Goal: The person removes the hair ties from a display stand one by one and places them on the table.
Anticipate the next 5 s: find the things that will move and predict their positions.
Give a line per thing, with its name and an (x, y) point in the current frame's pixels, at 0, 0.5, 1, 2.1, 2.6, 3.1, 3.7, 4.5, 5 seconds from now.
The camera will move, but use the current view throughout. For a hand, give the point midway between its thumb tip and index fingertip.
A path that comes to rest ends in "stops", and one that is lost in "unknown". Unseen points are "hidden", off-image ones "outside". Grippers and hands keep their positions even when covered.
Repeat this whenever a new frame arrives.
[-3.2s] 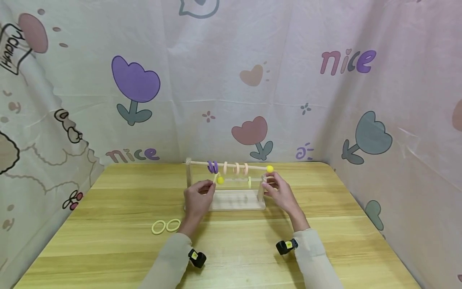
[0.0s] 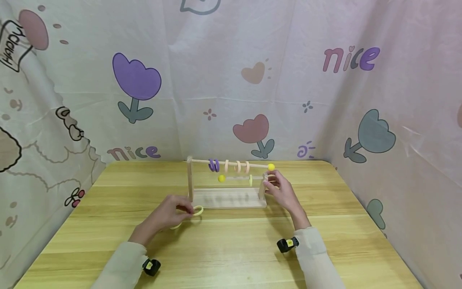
pale yellow hair tie: (197, 210) (195, 213) (194, 218) (193, 220) stops
left hand: (187, 218) (184, 220) (184, 223) (183, 227) (181, 227) (180, 228) (186, 226) (211, 210) (221, 202)

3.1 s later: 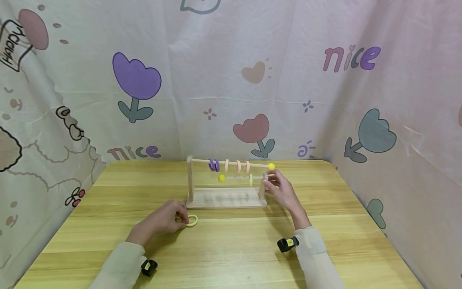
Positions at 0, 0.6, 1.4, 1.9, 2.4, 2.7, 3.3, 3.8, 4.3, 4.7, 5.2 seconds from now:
pale yellow hair tie: (251, 181) (251, 181) (251, 181) (251, 181) (251, 181) (251, 181) (251, 181) (251, 182) (249, 181) (246, 180) (241, 181)
left hand: (180, 228) (186, 225) (212, 209) (221, 202) (226, 197) (232, 196) (243, 191) (247, 191) (245, 189) (241, 188) (237, 190)

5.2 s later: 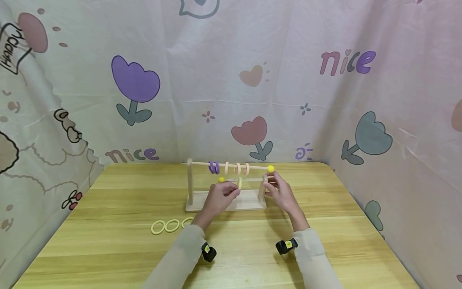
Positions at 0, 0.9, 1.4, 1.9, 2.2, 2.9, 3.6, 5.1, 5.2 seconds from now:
pale yellow hair tie: (240, 183) (230, 182) (225, 183) (220, 181) (217, 182) (217, 187) (215, 197) (209, 215) (208, 215)
left hand: (235, 192) (225, 191) (220, 191) (215, 190) (211, 190) (210, 199) (206, 207) (198, 223) (198, 223)

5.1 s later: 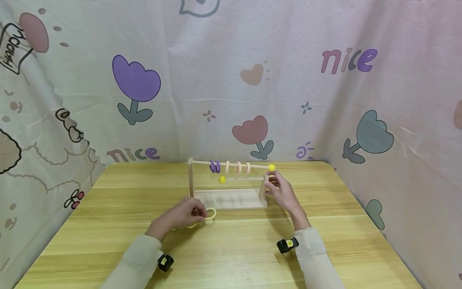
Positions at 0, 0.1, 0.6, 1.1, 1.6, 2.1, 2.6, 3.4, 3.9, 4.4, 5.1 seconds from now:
pale yellow hair tie: (210, 214) (209, 214) (208, 218) (207, 219) (206, 220) stops
left hand: (199, 222) (199, 222) (198, 224) (197, 226) (197, 227) (197, 229) (196, 227) (176, 197) (176, 176) (182, 166) (189, 160)

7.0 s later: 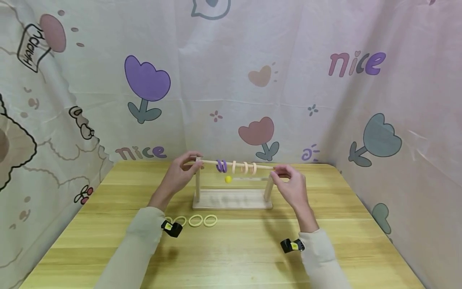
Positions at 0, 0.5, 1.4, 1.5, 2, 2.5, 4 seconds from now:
peach hair tie: (255, 169) (255, 168) (255, 167) (256, 167) (265, 168) (272, 169) (288, 171)
right hand: (269, 172) (253, 172) (252, 172) (253, 172) (264, 171) (272, 170) (290, 171)

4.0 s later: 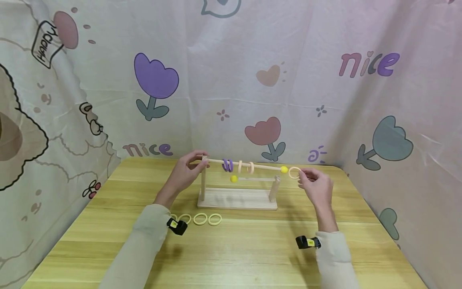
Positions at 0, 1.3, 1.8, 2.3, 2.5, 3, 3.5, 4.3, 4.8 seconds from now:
peach hair tie: (295, 173) (275, 195) (267, 198) (260, 203) (258, 207) (249, 211) (245, 213) (238, 213) (233, 215)
right hand: (297, 173) (275, 193) (265, 197) (259, 201) (256, 204) (248, 209) (244, 211) (235, 211) (230, 213)

